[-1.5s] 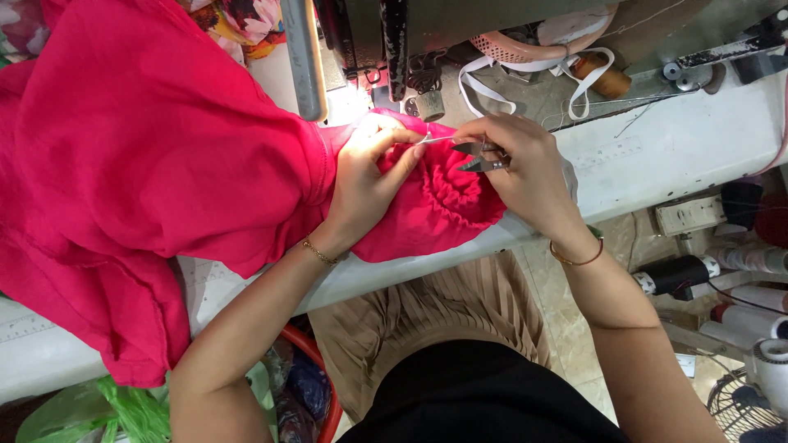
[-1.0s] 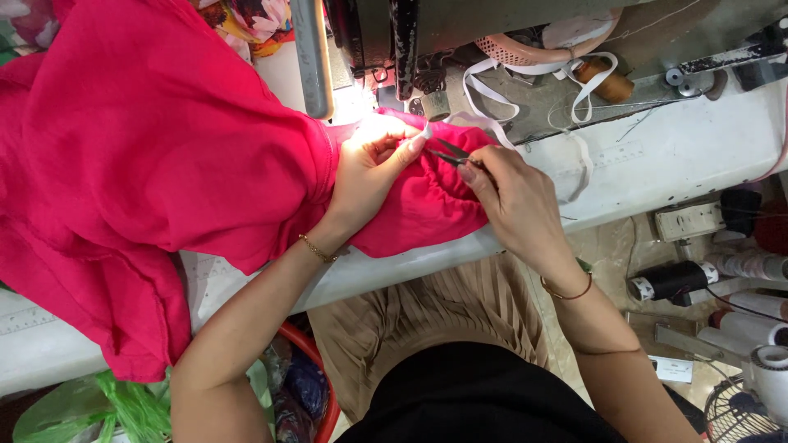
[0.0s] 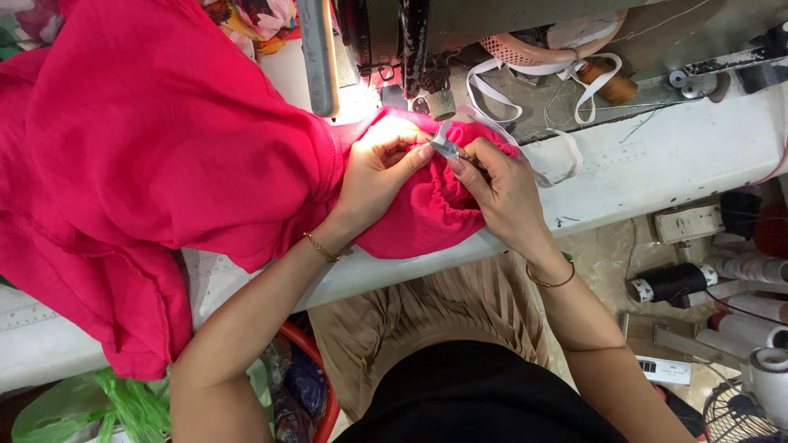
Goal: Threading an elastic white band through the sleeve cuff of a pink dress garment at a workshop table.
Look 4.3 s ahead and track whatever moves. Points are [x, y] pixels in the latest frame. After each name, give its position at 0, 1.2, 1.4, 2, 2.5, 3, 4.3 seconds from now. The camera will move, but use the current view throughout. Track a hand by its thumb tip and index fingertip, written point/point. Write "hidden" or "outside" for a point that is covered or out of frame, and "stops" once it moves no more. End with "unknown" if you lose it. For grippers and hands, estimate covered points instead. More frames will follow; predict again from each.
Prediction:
metal thread snips: [453, 153] [521, 117] [539, 129] [549, 136] stops
left hand: [426, 152]/[428, 145] [430, 157]/[433, 148] [432, 160]/[437, 150] [438, 169]/[440, 162] stops
right hand: [452, 161]/[462, 167] [515, 127]/[536, 99] [494, 134]/[499, 113] [459, 146]/[455, 157] [461, 139]/[453, 148] [455, 145]/[451, 157] [453, 156]/[445, 157]

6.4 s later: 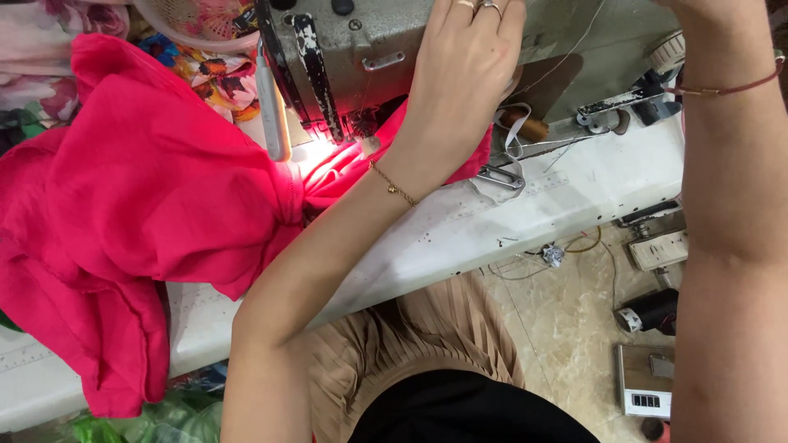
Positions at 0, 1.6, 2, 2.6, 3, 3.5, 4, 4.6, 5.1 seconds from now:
pink dress: [172, 203] [172, 203] [172, 203] [152, 242] [157, 237] [152, 241] [112, 243] [115, 257] [114, 264]
white elastic band: [507, 185] [507, 185] [507, 185] [437, 187] [454, 185] [482, 197] [384, 178] [367, 172] [324, 178]
left hand: [502, 43]/[511, 9] [504, 39]/[509, 7] [504, 105]/[502, 91] [423, 201]/[428, 191] [428, 201]/[416, 186] [313, 262]/[310, 244] [126, 287]/[98, 293] [306, 234]/[284, 218] [312, 225]/[289, 213]

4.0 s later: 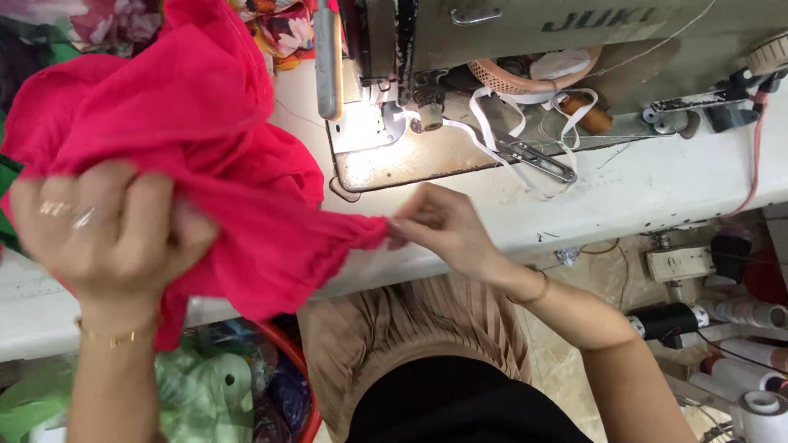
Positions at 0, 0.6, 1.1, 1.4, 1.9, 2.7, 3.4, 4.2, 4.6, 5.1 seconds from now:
pink dress: [172, 141] [173, 158] [170, 165] [168, 167] [170, 159] [146, 154] [145, 154] [141, 152] [139, 156] [148, 159]
white elastic band: [468, 132] [451, 121] [405, 118] [407, 117] [404, 114] [365, 140] [375, 123] [358, 136] [377, 102] [380, 117]
left hand: [190, 191]/[162, 191] [369, 175]/[349, 154] [376, 168]/[353, 149] [390, 161]/[385, 153] [380, 161]/[383, 159] [341, 142]/[332, 138] [337, 138]/[333, 135] [337, 138]/[332, 136] [340, 145]/[336, 143] [369, 157]/[368, 165]
right hand: [402, 220]/[406, 218] [393, 151]/[395, 152] [399, 148]/[395, 150] [395, 149]/[394, 150] [392, 149]/[390, 150] [379, 141]/[390, 120] [382, 146]/[390, 145] [395, 136]/[392, 123] [406, 114]/[406, 90] [384, 154]/[379, 148]

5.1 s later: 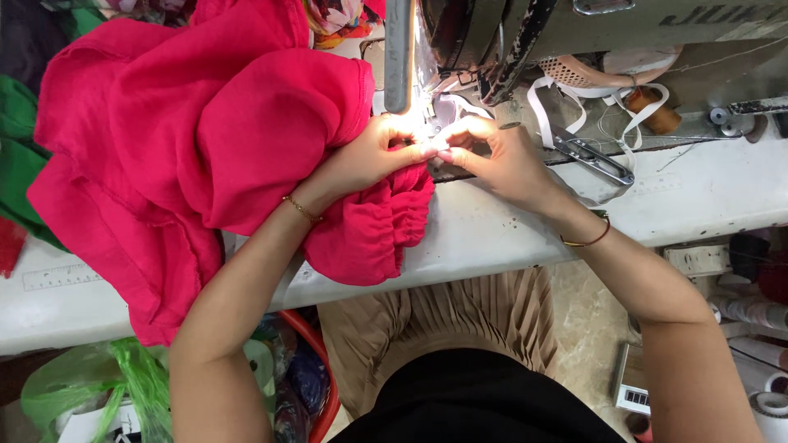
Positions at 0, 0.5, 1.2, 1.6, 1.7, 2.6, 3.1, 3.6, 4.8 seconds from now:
white elastic band: [453, 113] [465, 149] [452, 145] [449, 142] [448, 139] [449, 123] [441, 121] [448, 115] [452, 116]
left hand: [431, 154]/[425, 161] [430, 163]/[413, 169] [432, 167]/[422, 174] [427, 161]/[422, 172] [426, 159]/[423, 170] [419, 147]/[428, 149] [417, 146]/[429, 149] [417, 145]/[428, 150] [415, 140]/[417, 140]
right hand: [446, 152]/[439, 144] [505, 137]/[506, 143] [461, 148]/[469, 151] [473, 139]/[473, 149] [467, 147]/[473, 161] [454, 151]/[446, 149] [451, 138]/[443, 137] [452, 131]/[446, 138] [455, 134]/[453, 135]

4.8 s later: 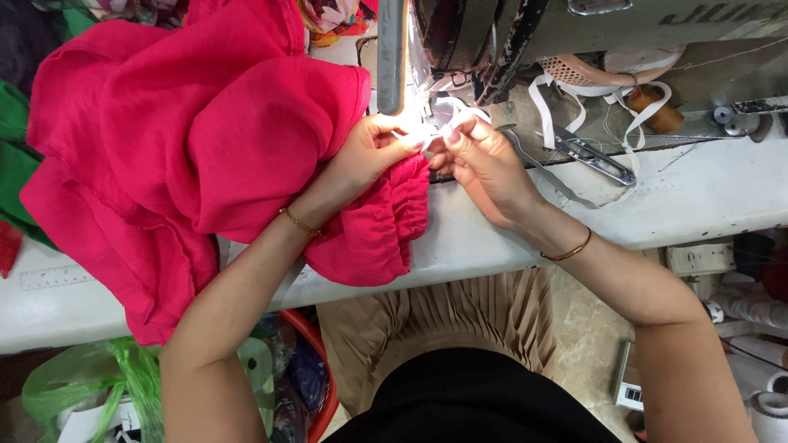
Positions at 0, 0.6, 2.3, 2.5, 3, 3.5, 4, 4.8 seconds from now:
pink dress: [207, 141] [214, 163] [228, 193] [234, 175] [235, 174] [227, 191] [237, 174] [221, 167]
white elastic band: [453, 117] [486, 134] [469, 139] [473, 133] [481, 137] [480, 143] [507, 167] [479, 129]
left hand: [415, 142]/[418, 141] [400, 172]/[393, 139] [322, 166]/[279, 130] [435, 254]/[404, 222] [338, 235]/[341, 212] [472, 210]/[477, 175] [479, 186]/[479, 170] [430, 141]/[439, 141]
right hand: [456, 136]/[454, 136] [460, 190]/[445, 165] [471, 174]/[485, 173] [481, 163]/[494, 163] [488, 175]/[495, 170] [478, 203]/[483, 189] [492, 176]/[501, 156] [503, 151]/[509, 137]

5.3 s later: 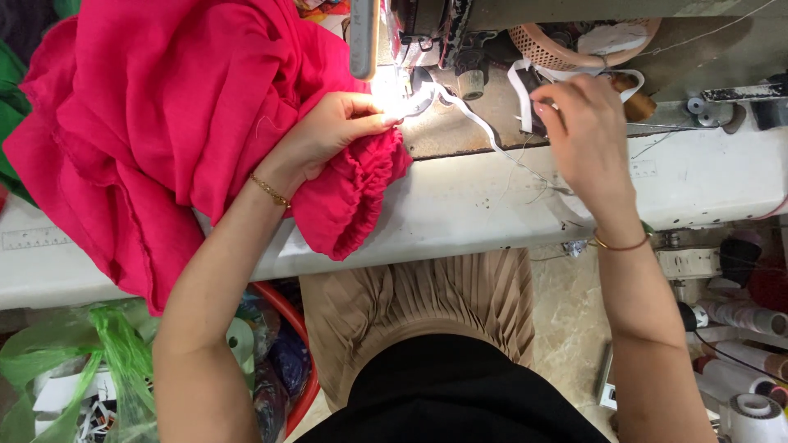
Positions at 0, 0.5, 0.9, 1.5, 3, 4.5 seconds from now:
pink dress: [197, 129] [199, 122] [194, 123] [193, 125] [148, 122] [188, 120]
metal thread snips: [573, 130] [576, 111] [579, 96] [447, 163] hidden [556, 133]
white elastic band: [470, 113] [473, 118] [468, 113] [459, 113] [567, 119] [518, 144]
left hand: [390, 120]/[396, 130] [407, 123]/[403, 128] [402, 119]/[407, 121] [405, 126]/[405, 129] [335, 105]/[342, 106] [367, 124]/[370, 123]
right hand: [538, 108]/[542, 103] [557, 131]/[564, 133] [575, 120]/[572, 114] [439, 131]/[430, 159] [457, 104]/[466, 65] [592, 200]/[595, 162]

